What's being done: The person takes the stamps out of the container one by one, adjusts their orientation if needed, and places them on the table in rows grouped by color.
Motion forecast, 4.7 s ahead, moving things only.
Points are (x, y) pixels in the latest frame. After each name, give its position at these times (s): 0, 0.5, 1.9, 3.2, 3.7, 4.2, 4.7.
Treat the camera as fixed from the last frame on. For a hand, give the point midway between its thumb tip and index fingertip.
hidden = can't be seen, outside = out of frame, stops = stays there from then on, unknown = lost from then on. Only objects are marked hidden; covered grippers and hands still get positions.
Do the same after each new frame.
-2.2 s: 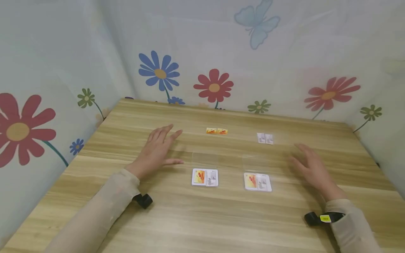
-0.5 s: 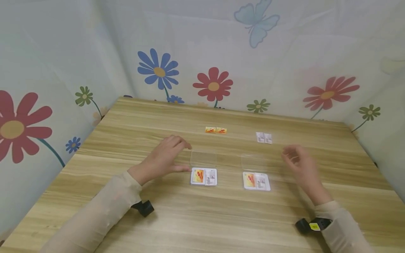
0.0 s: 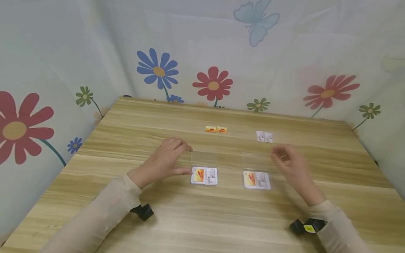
left hand: (189, 161) (190, 166) (191, 177) stops
right hand: (266, 152) (250, 156) (213, 169) (199, 172) (197, 174) stops

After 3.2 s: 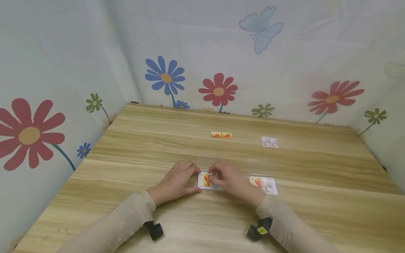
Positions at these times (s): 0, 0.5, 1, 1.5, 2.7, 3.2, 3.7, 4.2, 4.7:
yellow and red stamp: (206, 181) (206, 181) (206, 179) (206, 180) (206, 181) (208, 182) (209, 181) (211, 177) (214, 172)
right hand: (205, 175) (203, 177) (201, 178) (202, 178) (204, 174) (206, 174) (208, 174) (211, 171) (214, 166)

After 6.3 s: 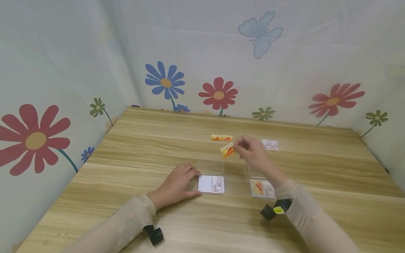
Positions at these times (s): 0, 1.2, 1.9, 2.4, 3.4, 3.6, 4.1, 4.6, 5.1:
yellow and red stamp: (228, 150) (234, 135) (238, 133) (238, 134) (237, 138) stops
right hand: (228, 147) (236, 134) (239, 132) (239, 134) (238, 137) stops

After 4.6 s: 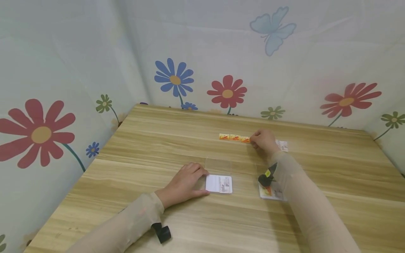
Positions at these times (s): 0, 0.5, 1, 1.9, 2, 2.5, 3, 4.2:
right hand: (247, 140) (248, 138) (250, 131) (249, 128) (249, 128) (251, 128) (251, 134) (231, 167)

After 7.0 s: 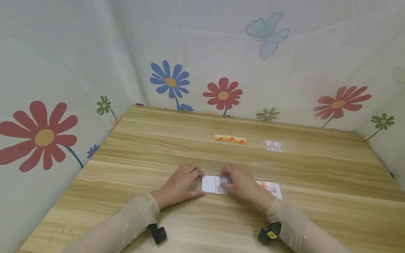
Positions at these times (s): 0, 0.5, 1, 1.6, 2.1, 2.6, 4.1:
pale lilac-white stamp: (220, 185) (221, 185) (222, 187) (221, 187) (222, 186) (227, 180) (250, 164)
right hand: (216, 180) (217, 180) (217, 179) (218, 178) (220, 176) (225, 171) (248, 155)

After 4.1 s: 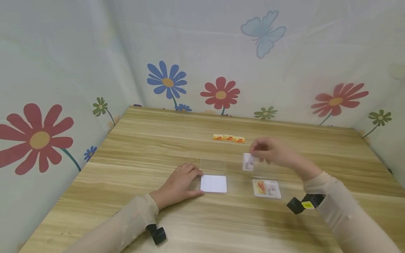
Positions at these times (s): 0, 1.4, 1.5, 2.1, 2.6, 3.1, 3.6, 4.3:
pale lilac-white stamp: (248, 162) (269, 156) (271, 155) (281, 152) (286, 152) (289, 151) (288, 148) (286, 147)
right hand: (246, 154) (267, 148) (268, 147) (278, 145) (283, 145) (285, 145) (284, 142) (281, 142)

